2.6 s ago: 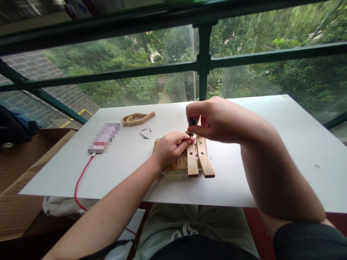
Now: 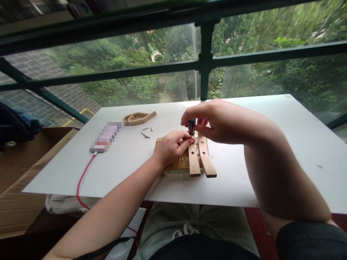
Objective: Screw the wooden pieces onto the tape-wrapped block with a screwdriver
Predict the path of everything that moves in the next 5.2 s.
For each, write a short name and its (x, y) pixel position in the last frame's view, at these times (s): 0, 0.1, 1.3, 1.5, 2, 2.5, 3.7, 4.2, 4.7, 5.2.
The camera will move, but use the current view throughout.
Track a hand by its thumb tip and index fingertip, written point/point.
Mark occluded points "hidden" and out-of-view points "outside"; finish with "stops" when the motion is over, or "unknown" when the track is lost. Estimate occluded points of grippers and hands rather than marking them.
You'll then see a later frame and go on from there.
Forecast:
right hand: (200, 128)/(186, 126) (200, 127)/(188, 126) (188, 129)/(195, 126) (188, 129)/(194, 124) (196, 128)/(188, 126) (189, 130)/(190, 124) (196, 129)/(185, 126) (189, 130)/(189, 126) stops

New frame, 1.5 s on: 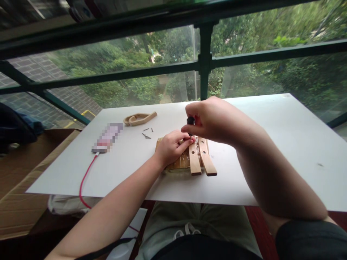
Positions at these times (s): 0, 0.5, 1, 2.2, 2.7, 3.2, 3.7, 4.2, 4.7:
right hand: (188, 129)/(193, 124) (196, 128)/(188, 126) (188, 130)/(190, 124) (196, 129)/(184, 126) (188, 130)/(189, 126) (188, 129)/(189, 126) (188, 129)/(190, 127) (188, 130)/(189, 127) (187, 133)/(186, 132)

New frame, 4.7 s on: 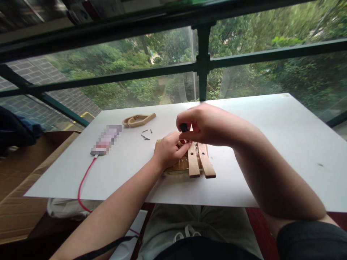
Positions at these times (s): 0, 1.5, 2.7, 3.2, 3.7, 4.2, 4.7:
small black-handled screwdriver: (184, 129) (187, 127) (188, 127) (189, 125) (190, 123) (191, 124) (189, 127)
right hand: (185, 134)/(185, 134) (194, 132)/(184, 131) (192, 133)/(180, 128) (190, 129)/(188, 128) (188, 129)/(190, 124) (188, 129)/(190, 123) (194, 128)/(186, 128)

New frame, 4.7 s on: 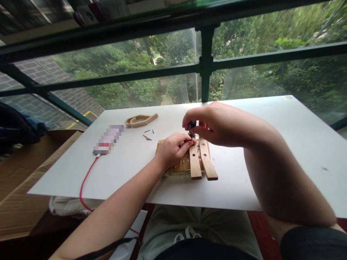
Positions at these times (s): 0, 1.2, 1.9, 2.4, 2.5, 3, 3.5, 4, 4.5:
right hand: (197, 130)/(189, 129) (194, 130)/(189, 128) (189, 128)/(196, 125) (197, 129)/(185, 128) (195, 130)/(186, 128) (188, 132)/(190, 125) (195, 128)/(183, 130) (188, 132)/(191, 132) (196, 135)/(181, 135)

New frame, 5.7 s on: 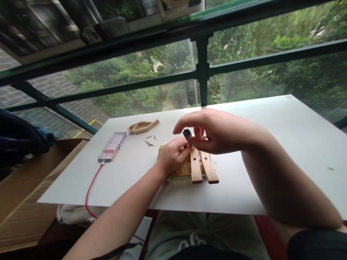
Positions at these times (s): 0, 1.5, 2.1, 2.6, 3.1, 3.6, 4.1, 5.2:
small black-handled screwdriver: (188, 136) (192, 136) (184, 135) (183, 135) (191, 135) (194, 135) (190, 141) (180, 192)
left hand: (191, 147)/(191, 149) (192, 150)/(187, 152) (194, 154)/(187, 154) (192, 152)/(187, 154) (190, 151)/(189, 152) (190, 154)/(192, 150) (189, 156)/(190, 152) (185, 197)/(190, 188)
right hand: (193, 140)/(181, 137) (183, 139)/(191, 134) (177, 133)/(179, 138) (176, 137)/(179, 142) (191, 139)/(190, 141) (192, 136)/(195, 138) (196, 142)/(196, 140) (190, 201)/(182, 181)

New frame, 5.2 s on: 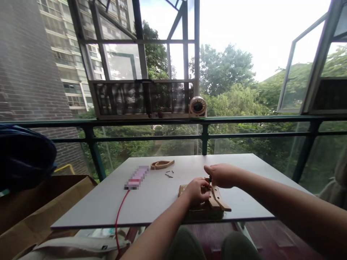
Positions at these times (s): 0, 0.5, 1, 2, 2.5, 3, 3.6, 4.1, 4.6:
right hand: (216, 181)/(211, 174) (208, 175)/(212, 172) (213, 176)/(205, 167) unknown

